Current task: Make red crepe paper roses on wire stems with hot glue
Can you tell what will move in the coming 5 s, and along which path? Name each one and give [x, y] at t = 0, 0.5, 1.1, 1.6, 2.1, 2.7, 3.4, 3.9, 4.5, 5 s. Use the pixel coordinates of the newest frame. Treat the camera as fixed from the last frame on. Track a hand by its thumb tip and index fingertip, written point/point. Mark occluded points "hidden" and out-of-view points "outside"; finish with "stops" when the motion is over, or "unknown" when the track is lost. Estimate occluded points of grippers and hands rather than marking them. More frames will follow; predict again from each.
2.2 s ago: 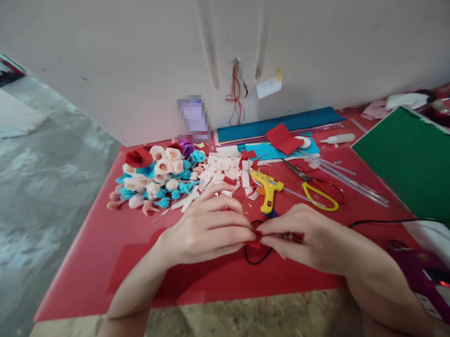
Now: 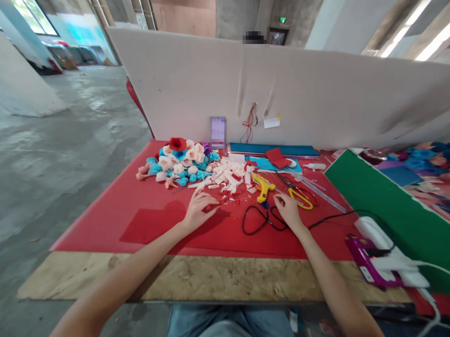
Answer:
yellow hot glue gun: [264, 185] [264, 185] [271, 179] [265, 181] [270, 176] [276, 166] [269, 180] [269, 180] [276, 173] [287, 155]
red crepe paper rose on wire stem: hidden [219, 205] [219, 203] [233, 193] [242, 192] [233, 186] [252, 197] [255, 196] [255, 195] [242, 178]
right hand: [271, 198]/[272, 194] [264, 190]/[265, 189] [274, 185]/[275, 184] [265, 186]/[266, 185] [269, 182]/[269, 182] [277, 174]/[273, 175] [271, 184]/[268, 188] [269, 185]/[267, 189] [277, 178]/[274, 180] [289, 167]/[290, 167]

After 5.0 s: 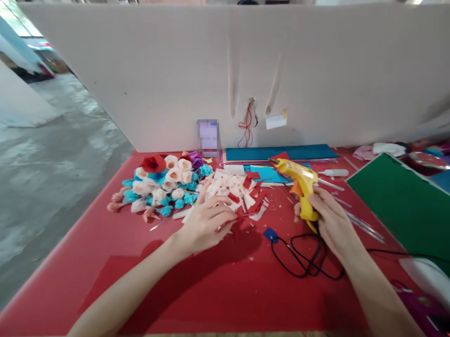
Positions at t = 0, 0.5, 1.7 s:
yellow hot glue gun: [302, 181] [310, 192] hidden
red crepe paper rose on wire stem: [238, 216] [223, 235] [229, 239]
left hand: [231, 220]/[236, 223] [217, 235]/[220, 240] [224, 244]/[228, 247]
right hand: [307, 198]/[307, 193] [301, 213]/[304, 203] unknown

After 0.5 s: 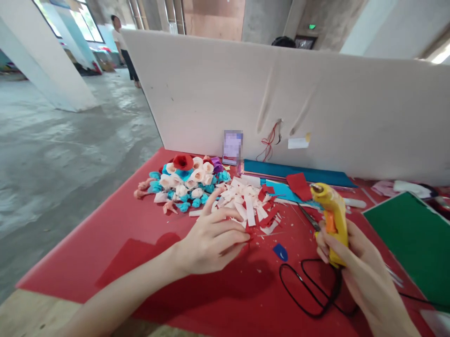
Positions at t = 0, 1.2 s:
left hand: [242, 236]/[246, 241] [241, 248]/[243, 252]

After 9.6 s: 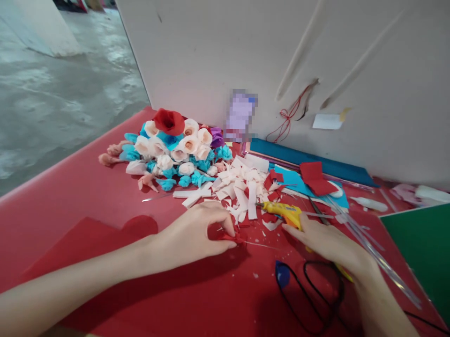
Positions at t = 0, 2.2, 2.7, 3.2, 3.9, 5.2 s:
red crepe paper rose on wire stem: [225, 235] [249, 266] [250, 266] [246, 256] [247, 247] [236, 255]
left hand: [232, 238]/[228, 239] [235, 272]/[226, 285] [234, 279]/[231, 300] [235, 259]/[238, 270] [244, 264]/[253, 224] [251, 275]/[257, 261]
right hand: [290, 223]/[290, 223] [271, 283]/[262, 283] unknown

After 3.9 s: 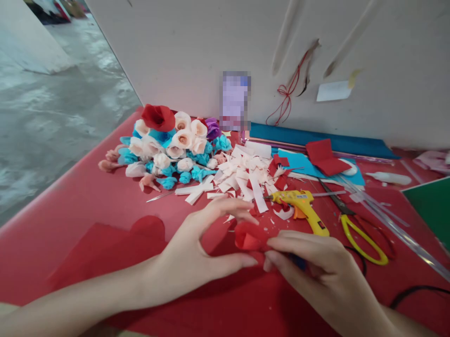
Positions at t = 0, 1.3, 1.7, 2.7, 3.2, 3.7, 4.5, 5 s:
yellow hot glue gun: [301, 204] [301, 204] [301, 204] [297, 202] [296, 201] [323, 192] [318, 203] [307, 201]
red crepe paper rose on wire stem: [250, 238] [233, 247] [236, 252] [226, 225] [243, 251] [248, 252] [246, 255] [240, 262]
left hand: [248, 256]/[254, 213] [257, 266]/[262, 252] [252, 265]/[263, 251] [235, 231]/[244, 227] [252, 264]/[254, 257] [252, 268]/[256, 258] [249, 263]/[258, 262] [249, 274]/[257, 243]
right hand: [272, 251]/[266, 263] [263, 255]/[267, 282] [283, 258]/[277, 278] unknown

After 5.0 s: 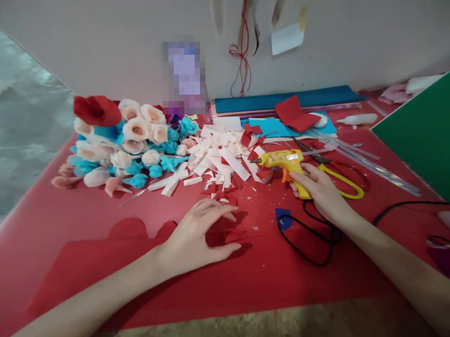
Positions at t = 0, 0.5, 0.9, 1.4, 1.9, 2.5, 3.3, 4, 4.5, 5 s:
yellow hot glue gun: [288, 163] [289, 163] [291, 163] [329, 142] [362, 130] [348, 131] [339, 154] [304, 166] [294, 169] [292, 173]
left hand: [234, 241]/[238, 210] [246, 150]/[258, 137] [262, 148]/[262, 150] [257, 146]/[253, 154] [267, 164]/[261, 156] [224, 121]/[221, 115] [233, 251]/[234, 226] [231, 240]/[233, 236] stops
right hand: [291, 173]/[292, 173] [293, 174]/[296, 174] [294, 177]/[298, 174] [330, 152]/[329, 149] [356, 140]/[357, 141] [344, 143]/[346, 143] [336, 174]/[338, 167] [306, 176]/[308, 173] [296, 183]/[297, 171] [242, 240]/[241, 242]

